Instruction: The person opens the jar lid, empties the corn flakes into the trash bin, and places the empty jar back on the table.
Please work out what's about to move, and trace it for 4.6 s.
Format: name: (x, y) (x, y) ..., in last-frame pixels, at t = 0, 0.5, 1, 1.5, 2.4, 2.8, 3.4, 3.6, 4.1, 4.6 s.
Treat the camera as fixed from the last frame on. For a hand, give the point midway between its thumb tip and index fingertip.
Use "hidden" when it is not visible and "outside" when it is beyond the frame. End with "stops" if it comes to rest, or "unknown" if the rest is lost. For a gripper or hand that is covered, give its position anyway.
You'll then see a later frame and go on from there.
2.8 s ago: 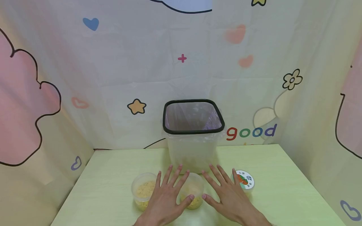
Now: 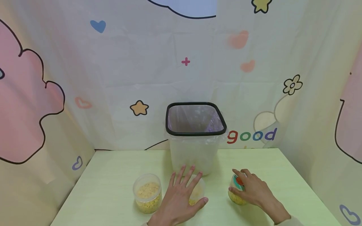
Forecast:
clear plastic jar of corn flakes: (238, 192) (237, 192) (234, 180) (233, 169) (227, 166) (220, 169) (205, 176) (200, 178) (192, 183) (189, 186)
round jar lid with strawberry label: (241, 182) (241, 182) (243, 175) (243, 166) (235, 162) (228, 166) (214, 171) (211, 173) (203, 177) (201, 179)
right hand: (228, 176) (231, 176) (231, 166) (229, 157) (217, 153) (210, 155) (197, 160) (194, 161) (189, 164) (187, 165)

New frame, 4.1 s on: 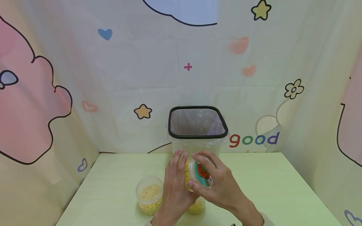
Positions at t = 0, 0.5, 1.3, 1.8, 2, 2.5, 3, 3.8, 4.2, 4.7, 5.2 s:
round jar lid with strawberry label: (202, 173) (200, 174) (200, 173) (202, 175) (202, 175) (202, 177) (202, 178) (203, 180) stops
left hand: (195, 165) (196, 167) (194, 170) (195, 173) (195, 173) (196, 173) (196, 174) (196, 175) stops
right hand: (191, 166) (189, 167) (194, 162) (193, 166) (193, 167) (193, 170) (193, 171) (195, 175) (195, 176) (195, 178) (196, 184)

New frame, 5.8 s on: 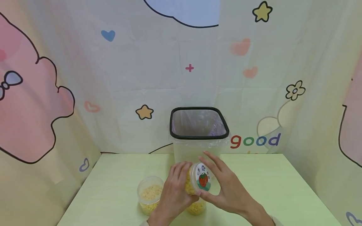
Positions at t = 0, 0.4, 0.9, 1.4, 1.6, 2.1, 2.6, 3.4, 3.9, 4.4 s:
right hand: (197, 171) (196, 168) (195, 172) (196, 180) (197, 181) (196, 168) (196, 164) (194, 172) (194, 179) (197, 164)

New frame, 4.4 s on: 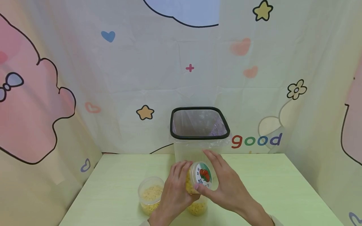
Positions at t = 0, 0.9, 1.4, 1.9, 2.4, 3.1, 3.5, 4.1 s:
round jar lid with strawberry label: (203, 176) (206, 176) (206, 178) (206, 178) (204, 175) (206, 176) (207, 179) (211, 175)
right hand: (197, 164) (197, 169) (198, 176) (199, 178) (201, 163) (196, 171) (197, 174) (203, 172)

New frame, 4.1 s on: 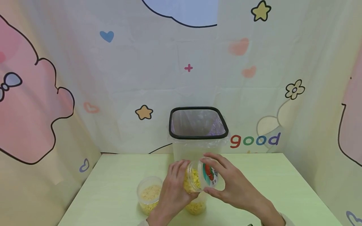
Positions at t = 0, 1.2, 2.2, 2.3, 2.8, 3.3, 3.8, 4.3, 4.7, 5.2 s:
clear plastic jar of corn flakes: (191, 178) (191, 177) (188, 176) (187, 177) (185, 177) (184, 177) (183, 175) (181, 173) (179, 171) (179, 167)
round jar lid with strawberry label: (209, 175) (231, 176) (238, 188) (239, 189) (239, 196) (241, 198) stops
left hand: (195, 173) (194, 172) (191, 171) (190, 171) (189, 172) (188, 172) (187, 171) (184, 168) (182, 166) (182, 162)
right hand: (202, 172) (221, 172) (229, 183) (229, 185) (231, 192) (232, 194) (230, 189) (224, 181) (220, 177) (218, 174)

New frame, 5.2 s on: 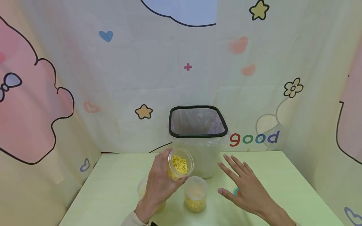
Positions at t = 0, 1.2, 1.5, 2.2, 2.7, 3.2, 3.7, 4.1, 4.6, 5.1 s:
clear plastic jar of corn flakes: (179, 165) (174, 147) (173, 142) (175, 131) (177, 123) (176, 119) (175, 115) (177, 112) (179, 108) (179, 107)
left hand: (182, 160) (176, 145) (175, 140) (177, 129) (179, 121) (178, 117) (177, 113) (179, 110) (181, 107) (181, 107)
right hand: (217, 172) (218, 143) (217, 136) (218, 124) (218, 117) (218, 116) (220, 116) stops

